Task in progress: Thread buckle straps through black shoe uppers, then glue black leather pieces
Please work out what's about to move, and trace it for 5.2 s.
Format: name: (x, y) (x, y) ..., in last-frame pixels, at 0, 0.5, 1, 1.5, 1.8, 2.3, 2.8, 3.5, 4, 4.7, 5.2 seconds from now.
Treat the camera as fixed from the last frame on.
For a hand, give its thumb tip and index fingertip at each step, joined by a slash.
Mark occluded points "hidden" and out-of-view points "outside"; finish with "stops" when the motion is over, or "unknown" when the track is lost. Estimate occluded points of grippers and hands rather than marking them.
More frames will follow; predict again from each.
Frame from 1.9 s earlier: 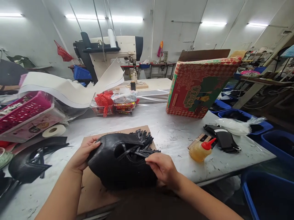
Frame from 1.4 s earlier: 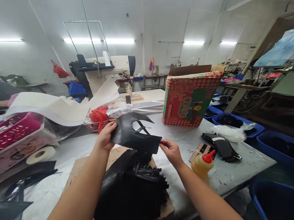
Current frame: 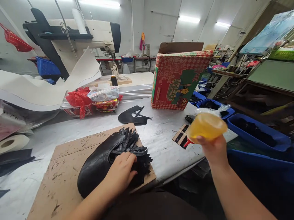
yellow glue bottle with red nozzle: (206, 128) (180, 140) (176, 142) (176, 143) (175, 143) (174, 145) (174, 142) (135, 119) (140, 120) (128, 112) (131, 114)
black leather shoe upper with straps: (106, 162) (107, 161) (106, 161) (106, 161) (105, 162) (109, 163) (108, 164) (114, 165) (110, 166) (109, 167) (108, 168)
left hand: (132, 171)/(136, 166) (134, 158)/(133, 157) (135, 158)/(136, 157) (135, 158)/(136, 156) (135, 158)/(136, 157) (136, 158)/(136, 157) (134, 159)/(136, 157) (117, 144)/(113, 138) (115, 137)/(114, 136) stops
right hand: (197, 133)/(201, 122) (177, 148)/(174, 135) (170, 147)/(169, 139) (170, 149)/(169, 139) (170, 148)/(168, 139) (170, 151)/(167, 143) (178, 147)/(169, 137) (141, 117)/(133, 117) (144, 118)/(139, 118) (127, 117)/(130, 112) (130, 117)/(133, 110)

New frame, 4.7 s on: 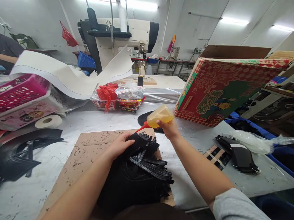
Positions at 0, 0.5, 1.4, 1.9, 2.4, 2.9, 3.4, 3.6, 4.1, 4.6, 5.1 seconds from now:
yellow glue bottle with red nozzle: (159, 117) (163, 120) (170, 122) (205, 160) (217, 161) stops
black leather shoe upper with straps: (128, 171) (127, 172) (128, 170) (126, 172) (124, 167) (123, 167) (122, 165) (124, 172) (120, 172) (126, 168) (128, 164)
left hand: (138, 141)/(138, 139) (138, 141)/(137, 139) (137, 139)/(136, 138) (132, 135)/(129, 129) (144, 187)/(146, 176) (143, 180)/(142, 182) (140, 168)/(138, 169) (114, 159)/(108, 153) (107, 169)/(97, 162) (115, 159)/(108, 142) (119, 152)/(111, 138)
right hand: (155, 121)/(158, 115) (159, 122)/(162, 114) (168, 126)/(170, 116) (200, 159)/(203, 160) (166, 179)/(163, 175) (166, 171)/(166, 175) (167, 180)/(165, 181) (167, 179)/(164, 183) (168, 182)/(165, 185) (169, 181)/(170, 176) (171, 171)/(173, 165)

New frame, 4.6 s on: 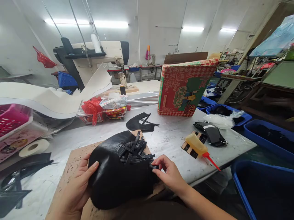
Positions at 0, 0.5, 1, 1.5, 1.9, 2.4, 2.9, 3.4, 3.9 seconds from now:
black leather shoe upper with straps: (116, 168) (117, 164) (129, 116) (131, 120) (131, 120) (132, 122) (132, 124) (133, 124) (132, 121)
left hand: (103, 160)/(98, 150) (106, 154)/(100, 147) (120, 115)/(118, 109) (119, 122)/(115, 119) (120, 142)/(121, 139) (124, 117)/(122, 116) (120, 119)/(121, 117) (122, 119)/(123, 118) (122, 119)/(121, 120)
right hand: (155, 170)/(156, 166) (155, 161)/(156, 156) (151, 120)/(153, 117) (164, 127)/(164, 125) (190, 146)/(195, 143) (155, 121)/(152, 120) (138, 110)/(140, 109) (141, 110)/(142, 110) (140, 111)/(141, 111)

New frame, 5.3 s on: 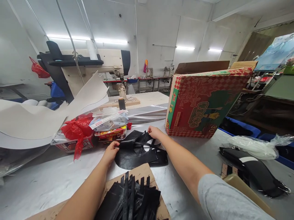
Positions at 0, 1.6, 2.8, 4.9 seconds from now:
black leather shoe upper with straps: (135, 143) (137, 147) (135, 142) (140, 150)
right hand: (145, 132)/(146, 131) (145, 130)/(145, 130) (144, 127)/(144, 128) (182, 142)/(177, 136)

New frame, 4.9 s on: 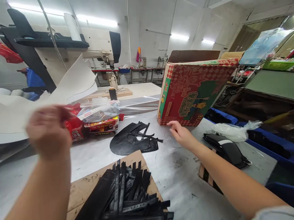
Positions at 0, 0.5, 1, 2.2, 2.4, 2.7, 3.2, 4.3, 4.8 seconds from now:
yellow glue bottle with red nozzle: hidden (221, 169) (261, 170) (238, 200) (249, 216) outside outside outside (232, 218)
black leather shoe upper with straps: (110, 196) (110, 196) (110, 196) (110, 196) outside outside outside outside outside
right hand: (171, 130)/(166, 125) (216, 175)/(219, 162) (270, 171)/(239, 157) outside/(226, 193) outside/(232, 197) outside/(229, 204) outside/(225, 195) outside/(221, 219) outside/(210, 205)

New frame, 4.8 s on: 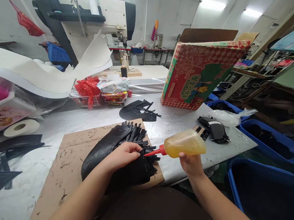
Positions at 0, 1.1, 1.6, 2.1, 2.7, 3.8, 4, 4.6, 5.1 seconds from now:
yellow glue bottle with red nozzle: (183, 145) (177, 146) (166, 121) (134, 115) (138, 115) (135, 109) (137, 109) (140, 111) (142, 111)
black leather shoe upper with straps: (110, 156) (112, 155) (113, 165) (115, 161) (112, 163) (110, 159) (109, 160) (108, 160) (107, 160)
left hand: (139, 157)/(143, 157) (140, 155)/(143, 156) (117, 136)/(116, 132) (113, 135)/(114, 134) (118, 138)/(118, 133) (116, 136)/(119, 125) stops
right hand: (179, 152)/(175, 143) (183, 150)/(174, 138) (171, 122)/(161, 120) (139, 112)/(130, 114) (143, 112)/(135, 113) (133, 110)/(134, 108) (135, 110)/(136, 108) (139, 113)/(138, 112) (141, 114)/(140, 112)

